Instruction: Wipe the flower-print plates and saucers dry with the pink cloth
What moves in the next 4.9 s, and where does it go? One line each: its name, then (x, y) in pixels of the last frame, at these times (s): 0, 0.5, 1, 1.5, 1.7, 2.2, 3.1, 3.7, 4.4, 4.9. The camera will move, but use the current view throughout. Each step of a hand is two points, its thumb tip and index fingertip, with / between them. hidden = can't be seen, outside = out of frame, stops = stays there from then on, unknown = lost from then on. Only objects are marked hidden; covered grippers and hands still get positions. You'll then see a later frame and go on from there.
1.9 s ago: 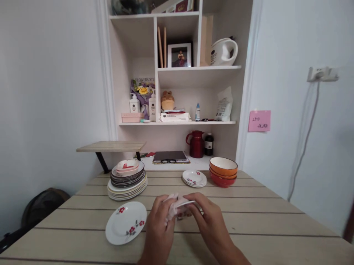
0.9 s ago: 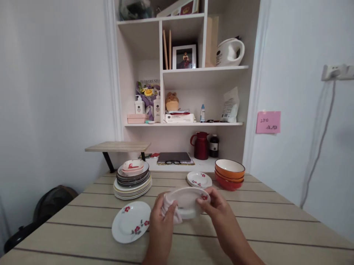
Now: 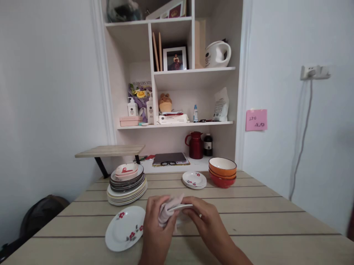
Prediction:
white flower-print saucer: (180, 208) (185, 205) (185, 216) (183, 206) (179, 203) (184, 212) (188, 217) (184, 208) (183, 209) (182, 204)
pink cloth: (170, 209) (170, 219) (176, 206) (167, 214) (164, 211) (171, 215) (177, 205) (168, 212) (170, 211) (168, 215)
left hand: (173, 210)/(169, 201) (176, 208)/(172, 205) (166, 219)/(177, 206) (169, 203)/(168, 200) (168, 206)/(168, 201) (176, 208)/(173, 206) (167, 218)/(178, 208) (171, 205)/(170, 201) (171, 211)/(172, 206) (173, 207)/(173, 206)
right hand: (185, 210)/(179, 207) (194, 198)/(190, 191) (194, 212)/(183, 210) (188, 204)/(185, 198) (185, 205)/(184, 198) (190, 202)/(189, 201) (198, 214)/(185, 210) (187, 207)/(185, 204) (186, 208)/(183, 211) (190, 202)/(187, 195)

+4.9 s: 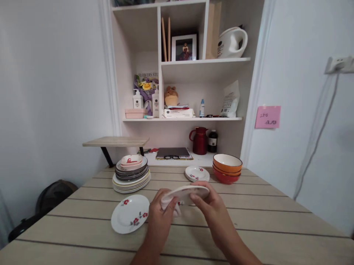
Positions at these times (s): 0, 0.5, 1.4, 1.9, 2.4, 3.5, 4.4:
white flower-print saucer: (185, 195) (188, 204) (191, 192) (196, 187) (188, 193) (178, 197) (178, 198)
pink cloth: (170, 204) (175, 197) (166, 193) hidden hidden (184, 189) (184, 193)
left hand: (176, 197)/(176, 196) (167, 205)/(175, 195) (168, 191)/(168, 183) (162, 185)/(173, 179) (180, 180)/(186, 181) (170, 187)/(178, 184) (173, 189)/(178, 187)
right hand: (193, 193)/(190, 187) (197, 203)/(189, 201) (195, 188)/(189, 184) (201, 184)/(198, 181) (192, 188)/(192, 188) (187, 200)/(182, 180) (186, 202)/(181, 190)

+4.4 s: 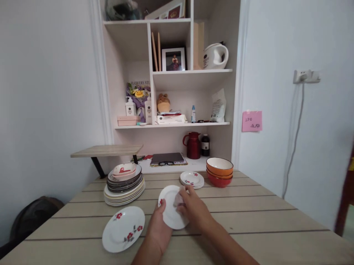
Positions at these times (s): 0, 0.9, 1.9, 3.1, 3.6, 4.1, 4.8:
white flower-print saucer: (174, 207) (177, 208) (182, 212) (166, 205) (175, 209) (181, 211) (181, 211)
pink cloth: (180, 201) (178, 201) (175, 208) (176, 212) (179, 202) (170, 210) (170, 221)
left hand: (169, 198)/(174, 195) (171, 198)/(177, 195) (172, 198)/(179, 199) (159, 199)/(166, 197) (169, 199)/(175, 197) (170, 201)/(177, 202) (170, 200)/(179, 204)
right hand: (182, 211)/(177, 198) (180, 201)/(176, 195) (180, 214)/(171, 210) (184, 223)/(175, 216) (187, 211)/(177, 205) (175, 221)/(163, 217) (176, 225)/(163, 220)

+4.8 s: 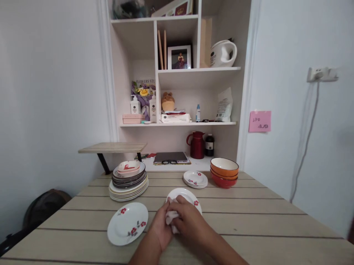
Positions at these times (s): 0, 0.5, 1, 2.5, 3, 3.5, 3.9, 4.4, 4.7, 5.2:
white flower-print saucer: (184, 209) (184, 212) (190, 219) (182, 209) (185, 215) (187, 215) (179, 208) (189, 222) (183, 212) (186, 216)
pink cloth: (173, 218) (186, 205) (174, 212) (174, 220) (184, 204) (175, 207) (187, 204) (179, 201) (185, 201) (176, 208)
left hand: (173, 197)/(181, 202) (171, 194)/(185, 195) (174, 196)/(187, 201) (169, 195)/(182, 199) (172, 194)/(186, 195) (173, 194)/(186, 198) (169, 194)/(180, 193) (176, 196)/(190, 200) (174, 194)/(185, 196) (175, 195)/(188, 198)
right hand: (178, 222)/(166, 216) (193, 211)/(185, 205) (179, 216)/(170, 212) (179, 225)/(170, 219) (189, 209)/(183, 203) (179, 215)/(171, 208) (193, 211)/(186, 204) (183, 206)/(178, 203) (190, 206)/(183, 198) (180, 213)/(171, 203)

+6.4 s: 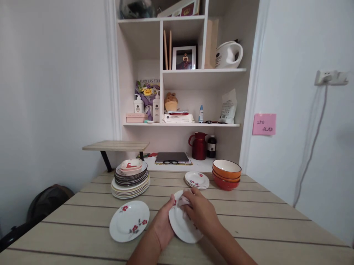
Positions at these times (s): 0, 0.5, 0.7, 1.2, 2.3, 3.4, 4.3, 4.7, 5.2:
white flower-print saucer: (187, 216) (175, 205) (185, 215) (181, 209) (174, 204) (173, 203) (185, 215) (187, 215) (192, 217)
pink cloth: (184, 202) (181, 214) (176, 215) (189, 202) (188, 200) (185, 214) (183, 211) (176, 214) (177, 202)
left hand: (176, 195)/(189, 198) (164, 191)/(178, 193) (173, 194)/(186, 198) (170, 193)/(182, 193) (164, 192)/(174, 191) (162, 190)/(175, 189) (173, 193)/(188, 198) (175, 196)/(187, 200) (178, 197)/(187, 199)
right hand: (187, 206)/(184, 203) (186, 223)/(180, 215) (180, 221)/(174, 215) (191, 207)/(187, 200) (191, 209)/(184, 200) (190, 222)/(182, 212) (187, 220)/(180, 212) (178, 223)/(175, 218) (176, 208)/(173, 200)

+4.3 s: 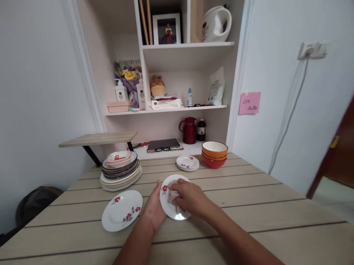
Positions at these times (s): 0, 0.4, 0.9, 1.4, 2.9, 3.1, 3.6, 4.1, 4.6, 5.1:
white flower-print saucer: (176, 197) (178, 197) (182, 198) (179, 199) (175, 193) (167, 188) (178, 195) (173, 192) (163, 188) (176, 195)
pink cloth: (174, 194) (167, 198) (168, 187) (171, 190) (176, 187) (175, 195) (175, 186) (173, 192) (171, 184) (170, 186)
left hand: (163, 180)/(178, 182) (166, 181)/(177, 184) (169, 182)/(177, 183) (167, 180)/(179, 183) (164, 179)/(175, 178) (155, 179)/(167, 177) (165, 179)/(177, 179) (163, 179)/(174, 179) (157, 180)/(161, 176) (167, 182)/(173, 179)
right hand: (177, 201)/(171, 195) (169, 206)/(166, 202) (166, 192)/(163, 186) (174, 197)/(168, 192) (180, 191)/(174, 186) (179, 202)/(173, 196) (177, 190)/(173, 187) (177, 197)/(170, 191) (176, 202)/(167, 180) (176, 189)/(169, 183)

